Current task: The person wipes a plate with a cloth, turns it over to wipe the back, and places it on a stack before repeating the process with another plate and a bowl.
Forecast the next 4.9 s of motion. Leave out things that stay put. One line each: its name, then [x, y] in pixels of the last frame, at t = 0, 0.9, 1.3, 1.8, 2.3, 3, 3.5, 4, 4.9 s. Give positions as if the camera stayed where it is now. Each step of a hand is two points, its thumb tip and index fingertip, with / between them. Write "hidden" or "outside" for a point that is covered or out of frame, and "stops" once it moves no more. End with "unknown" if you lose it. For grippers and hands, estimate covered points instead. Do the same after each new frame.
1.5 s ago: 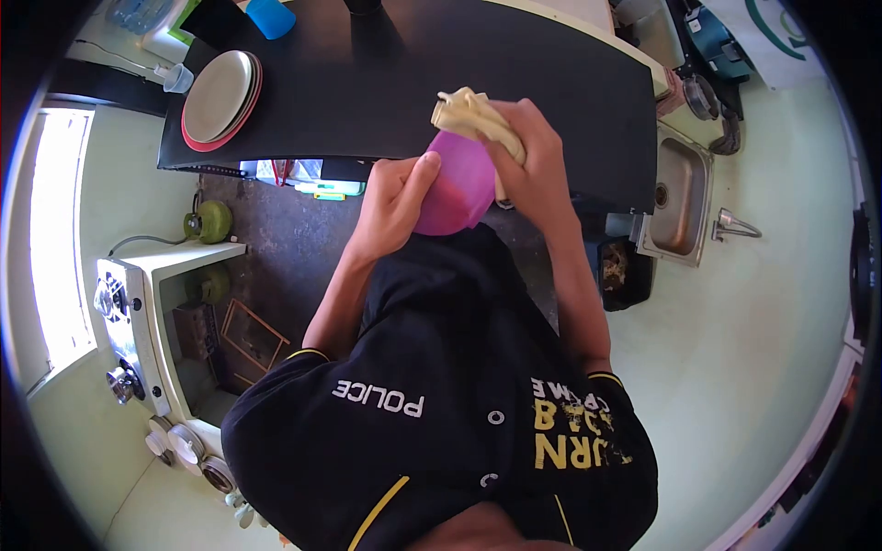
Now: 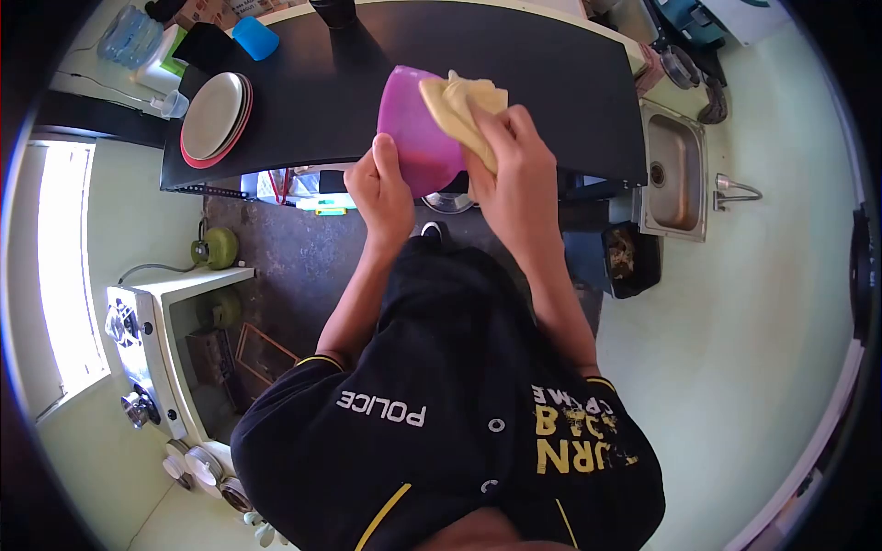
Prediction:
pink plastic bowl: [420, 131] [474, 278] [444, 248] [334, 156] [332, 139] [312, 148] [303, 145] [305, 133] [280, 146]
yellow cloth: [463, 110] [512, 336] [416, 304] [363, 130] [338, 202] [319, 141] [303, 98] [297, 157] [427, 94]
left hand: [380, 131]/[394, 172] [410, 233]/[437, 233] [408, 255]/[402, 217] [295, 157]/[296, 126] [308, 148]/[307, 121] [264, 135]/[292, 116] [265, 101]/[298, 89] [267, 113]/[292, 97] [236, 138]/[272, 123]
right hand: [470, 150]/[473, 105] [527, 300]/[506, 262] [404, 317]/[400, 283] [384, 162]/[360, 134] [316, 172]/[318, 163] [341, 120]/[314, 113] [312, 115]/[287, 98] [308, 169]/[291, 153] [426, 102]/[435, 87]

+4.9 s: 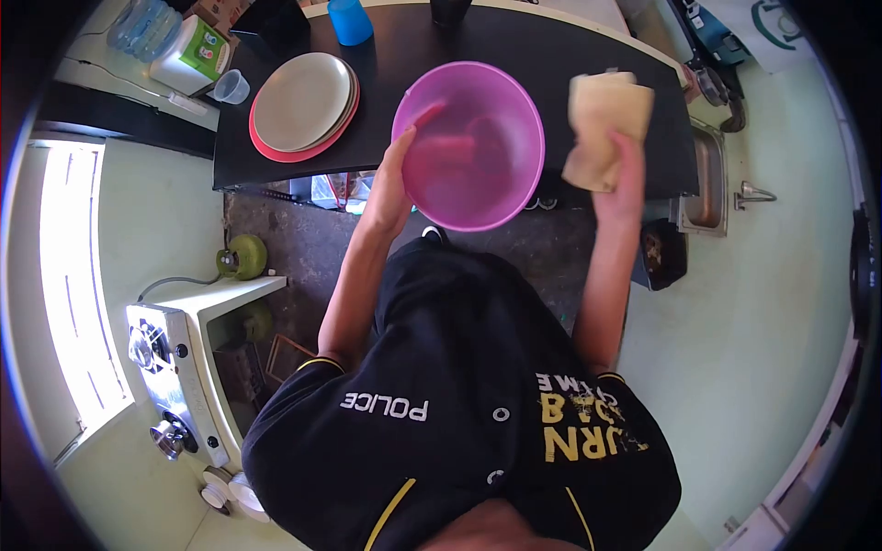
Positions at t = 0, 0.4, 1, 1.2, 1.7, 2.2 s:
pink plastic bowl: [469, 146] [500, 187] [499, 203] [495, 192] [478, 126] [508, 184]
yellow cloth: [605, 124] [569, 123] [510, 124] [535, 117] [546, 170] [480, 106]
left hand: [410, 126]/[448, 118] [456, 158]/[462, 163] [457, 165]/[460, 154] [451, 154]/[454, 148] [448, 126]/[461, 119] [481, 170]/[487, 174]
right hand: [613, 133]/[606, 117] [523, 161]/[500, 150] [525, 133]/[505, 127] [546, 127]/[524, 113] [535, 148]/[527, 130] [514, 123]/[491, 114]

